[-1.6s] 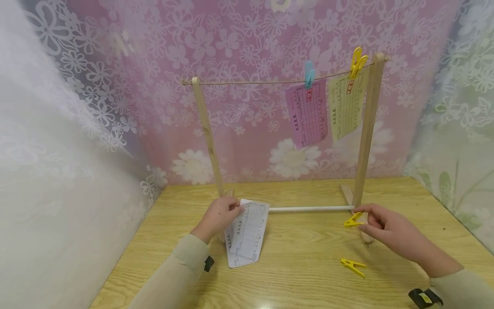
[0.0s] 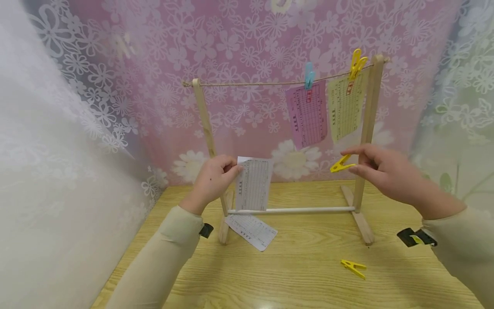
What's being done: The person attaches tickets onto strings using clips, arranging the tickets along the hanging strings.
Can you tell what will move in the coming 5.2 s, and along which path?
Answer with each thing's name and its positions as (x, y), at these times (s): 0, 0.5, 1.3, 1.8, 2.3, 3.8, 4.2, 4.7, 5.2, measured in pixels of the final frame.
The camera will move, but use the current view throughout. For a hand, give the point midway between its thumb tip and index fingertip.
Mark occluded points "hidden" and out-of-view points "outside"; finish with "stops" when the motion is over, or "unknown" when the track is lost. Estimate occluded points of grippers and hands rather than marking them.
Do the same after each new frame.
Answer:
white paper ticket: (253, 184) (252, 169) (253, 152) (256, 139) (263, 128) (269, 128) stops
yellow clothespin: (341, 165) (326, 143) (294, 93) (281, 79) (277, 79) (272, 82) stops
left hand: (244, 171) (241, 156) (242, 139) (247, 125) (254, 112) (256, 112) (251, 121) (247, 137) (247, 160)
right hand: (349, 162) (332, 139) (302, 87) (287, 68) (283, 70) (289, 70) (303, 88) (314, 110) (326, 139)

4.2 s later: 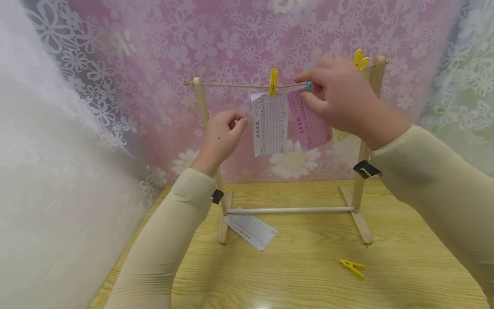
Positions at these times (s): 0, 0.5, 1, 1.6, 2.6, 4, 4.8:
left hand: (252, 121) (248, 136) (247, 159) (242, 182) (232, 215) (233, 224) (236, 222)
right hand: (305, 88) (316, 111) (327, 139) (345, 169) (353, 213) (362, 242) (362, 253)

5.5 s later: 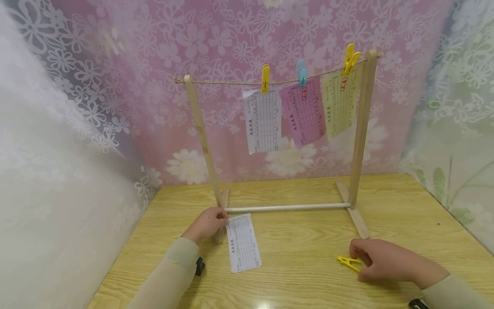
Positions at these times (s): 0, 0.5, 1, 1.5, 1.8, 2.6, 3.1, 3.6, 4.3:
white paper ticket: (243, 243) (241, 240) (242, 240) (238, 235) (236, 228) (229, 213) (226, 205) (224, 195) (222, 176)
yellow clothespin: (349, 263) (348, 257) (345, 251) (342, 242) (339, 232) (335, 212) (323, 197) (308, 174) (288, 133)
left hand: (234, 221) (231, 219) (231, 220) (230, 212) (228, 207) (224, 198) (220, 190) (218, 179) (214, 158)
right hand: (360, 267) (357, 257) (354, 249) (350, 239) (348, 229) (344, 209) (332, 194) (319, 172) (299, 129)

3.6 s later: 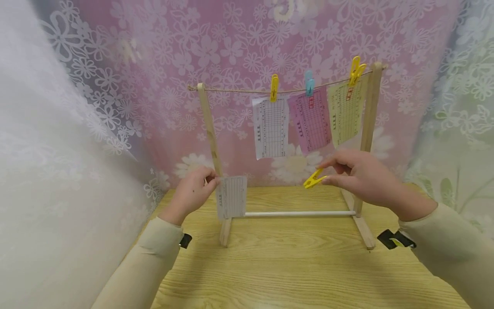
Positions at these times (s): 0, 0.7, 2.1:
white paper ticket: (232, 197) (230, 179) (228, 132)
yellow clothespin: (314, 179) (295, 139) (242, 85)
left hand: (226, 182) (223, 161) (221, 107)
right hand: (325, 177) (306, 135) (250, 76)

